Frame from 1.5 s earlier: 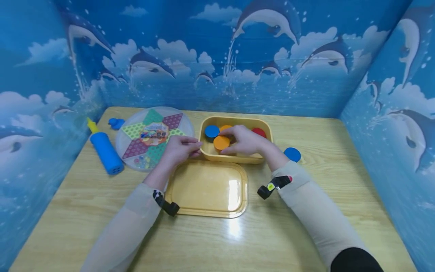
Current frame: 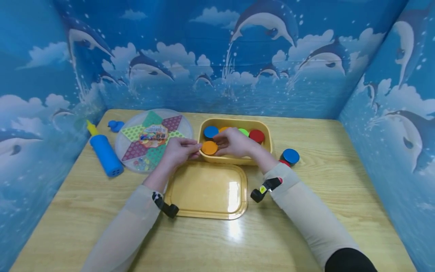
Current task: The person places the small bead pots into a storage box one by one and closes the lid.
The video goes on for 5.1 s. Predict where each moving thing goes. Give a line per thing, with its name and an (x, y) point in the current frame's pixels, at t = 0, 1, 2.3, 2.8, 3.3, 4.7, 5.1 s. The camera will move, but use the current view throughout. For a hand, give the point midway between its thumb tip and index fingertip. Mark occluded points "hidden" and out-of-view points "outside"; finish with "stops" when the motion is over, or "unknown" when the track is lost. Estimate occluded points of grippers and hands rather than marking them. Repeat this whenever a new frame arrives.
light blue bead pot: hidden (291, 185) (291, 184) (293, 183) (285, 166) (234, 143) (229, 145)
right hand: (213, 146) (260, 150) (290, 183) (290, 184) (283, 167) (231, 144) (226, 145)

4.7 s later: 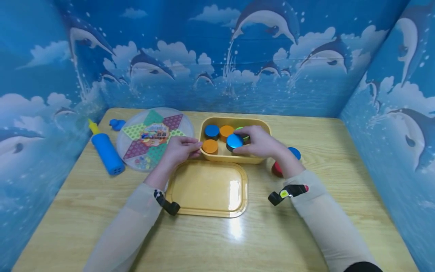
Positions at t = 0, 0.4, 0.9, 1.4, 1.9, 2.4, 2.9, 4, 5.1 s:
light blue bead pot: (235, 142) (230, 144) (226, 147) stops
red bead pot: (277, 168) (277, 168) (277, 168) (277, 168) (277, 168) (277, 168) (283, 168) (285, 164) (249, 144)
right hand: (231, 142) (227, 144) (224, 147) (232, 145) (258, 146) (280, 156) (287, 166) (285, 164) (246, 145)

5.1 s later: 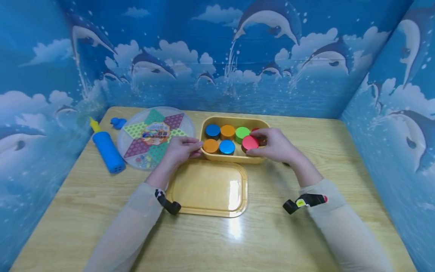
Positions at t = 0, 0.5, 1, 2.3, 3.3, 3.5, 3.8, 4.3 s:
red bead pot: (250, 144) (243, 147) stops
dark blue bead pot: (294, 155) (294, 155) (294, 155) (294, 155) (293, 154) (294, 149) (289, 140) (271, 137)
right hand: (247, 145) (241, 148) (242, 148) (290, 148) (291, 152) (291, 146) (286, 139) (268, 137)

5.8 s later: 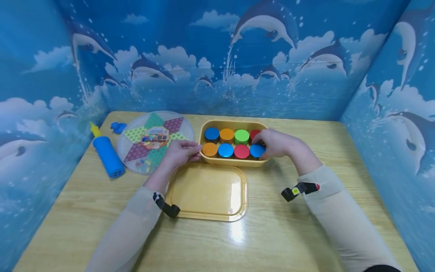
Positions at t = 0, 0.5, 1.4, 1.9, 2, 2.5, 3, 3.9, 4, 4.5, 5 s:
yellow storage box lid: (207, 192) (207, 192) (207, 192) (209, 192) (209, 192) (207, 187) (210, 184) (234, 149) (235, 148) (240, 130) (239, 131)
left hand: (200, 146) (198, 145) (168, 174) (171, 186) (171, 185) (167, 175) (168, 170) (193, 143) (194, 143) (194, 128) (189, 133)
right hand: (255, 153) (255, 149) (258, 173) (247, 188) (247, 188) (250, 185) (256, 181) (276, 148) (277, 148) (283, 134) (289, 122)

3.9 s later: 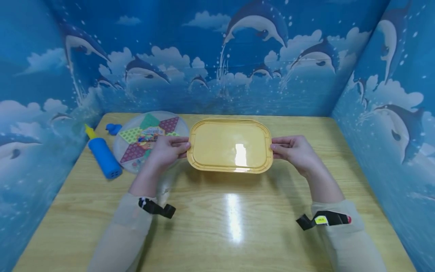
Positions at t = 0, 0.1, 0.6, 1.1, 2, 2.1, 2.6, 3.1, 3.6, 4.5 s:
yellow storage box lid: (230, 146) (230, 145) (234, 127) (233, 127) (238, 126) (237, 127) (234, 131) (229, 134) (229, 137) (229, 139)
left hand: (189, 142) (190, 141) (189, 126) (185, 131) (202, 126) (204, 128) (201, 136) (200, 137) (202, 140) (205, 143)
right hand: (270, 143) (271, 144) (276, 130) (281, 118) (275, 124) (273, 127) (265, 136) (256, 137) (256, 142) (255, 143)

